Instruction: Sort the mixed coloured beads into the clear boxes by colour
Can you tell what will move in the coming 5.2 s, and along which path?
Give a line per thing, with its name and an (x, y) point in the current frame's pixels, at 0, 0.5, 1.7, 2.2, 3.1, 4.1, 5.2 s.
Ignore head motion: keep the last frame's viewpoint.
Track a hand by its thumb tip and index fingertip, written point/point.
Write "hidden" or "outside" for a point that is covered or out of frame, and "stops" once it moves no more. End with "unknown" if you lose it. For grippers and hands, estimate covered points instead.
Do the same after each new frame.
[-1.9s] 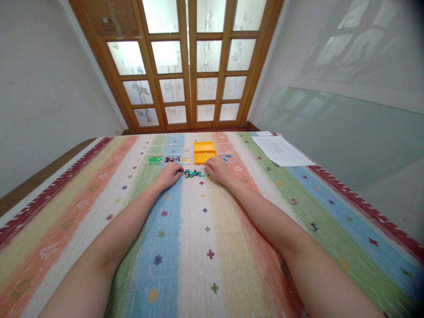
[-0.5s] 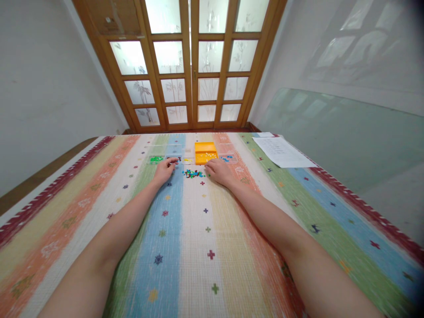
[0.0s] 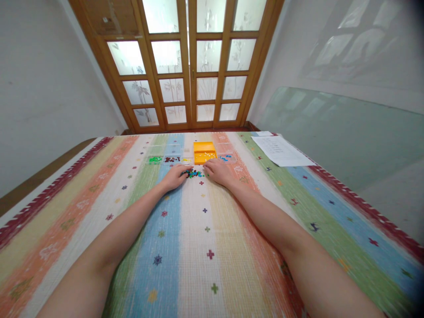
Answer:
blue bead: hidden hidden (196, 173) (216, 154) (223, 154) hidden hidden
green bead: hidden hidden hidden hidden hidden (193, 175) (161, 156)
left hand: (187, 175)/(194, 169) (187, 176)/(191, 176) (187, 175)/(192, 176) (187, 175)/(192, 176) (188, 176)/(192, 174) (192, 180)/(196, 180) (161, 158)/(163, 157)
right hand: (205, 167)/(205, 170) (199, 175)/(195, 176) (198, 176)/(194, 175) (218, 156)/(213, 154) (226, 154)/(222, 154) (217, 158)/(213, 159) (215, 160)/(211, 160)

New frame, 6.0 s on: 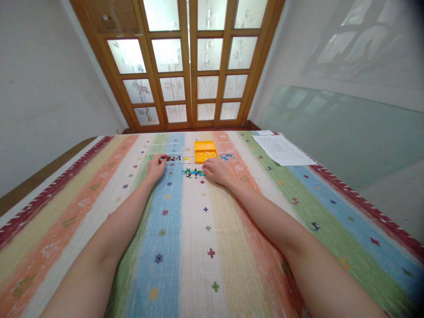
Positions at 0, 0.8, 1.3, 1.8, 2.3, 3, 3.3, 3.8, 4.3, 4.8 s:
blue bead: hidden (202, 173) (212, 160) (226, 153) hidden hidden hidden hidden hidden hidden
blue bead: hidden hidden hidden hidden hidden (201, 173) (214, 159) (227, 153) hidden hidden
green bead: hidden hidden hidden hidden hidden hidden hidden (193, 176) (189, 170) (163, 156)
left hand: (165, 160)/(167, 157) (181, 172)/(185, 172) (182, 173)/(185, 173) (187, 177)/(187, 176) (187, 176)/(190, 177) (186, 175)/(187, 176) (191, 178)/(193, 178) (193, 179)/(196, 181) (187, 173)/(189, 173) (163, 158)/(163, 156)
right hand: (204, 168)/(203, 171) (203, 175)/(202, 175) (213, 161)/(211, 161) (227, 154)/(225, 152) (216, 162)/(213, 163) (202, 175)/(202, 175) (215, 159)/(215, 160) (230, 154)/(227, 153) (208, 167)/(205, 168) (201, 176)/(199, 178)

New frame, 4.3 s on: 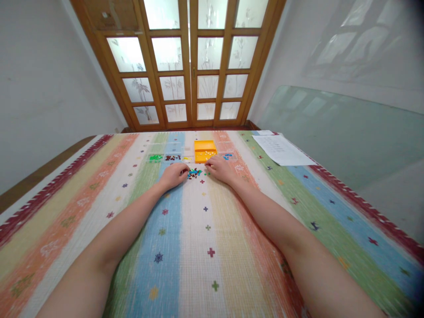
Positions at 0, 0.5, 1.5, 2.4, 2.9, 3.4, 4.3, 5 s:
green bead: (189, 170) (162, 155) hidden hidden hidden hidden hidden hidden
blue bead: hidden hidden (202, 170) (223, 154) hidden hidden hidden hidden
dark maroon bead: hidden hidden hidden hidden (197, 176) (172, 157) hidden hidden
left hand: (187, 173)/(189, 173) (163, 158)/(163, 156) (169, 161)/(172, 156) (196, 181)/(200, 181) (195, 179)/(200, 180) (172, 160)/(176, 156) (177, 165)/(181, 159) (194, 179)/(198, 178)
right hand: (208, 166)/(205, 167) (201, 176)/(199, 177) (204, 170)/(203, 172) (224, 154)/(223, 155) (221, 157)/(218, 156) (219, 157)/(217, 157) (196, 178)/(192, 177) (204, 168)/(201, 169)

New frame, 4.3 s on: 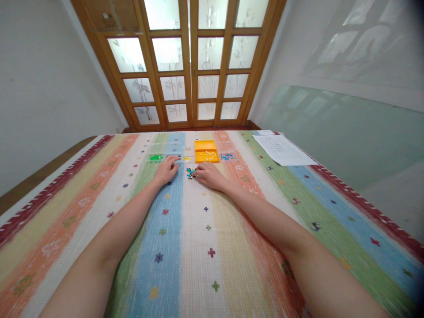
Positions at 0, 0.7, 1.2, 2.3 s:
left hand: (178, 165)/(182, 159) (194, 179)/(199, 178) (194, 178)/(196, 178) (170, 159)/(169, 153)
right hand: (196, 178)/(193, 177) (204, 168)/(201, 169) (200, 174)/(198, 175) (200, 174)/(199, 175)

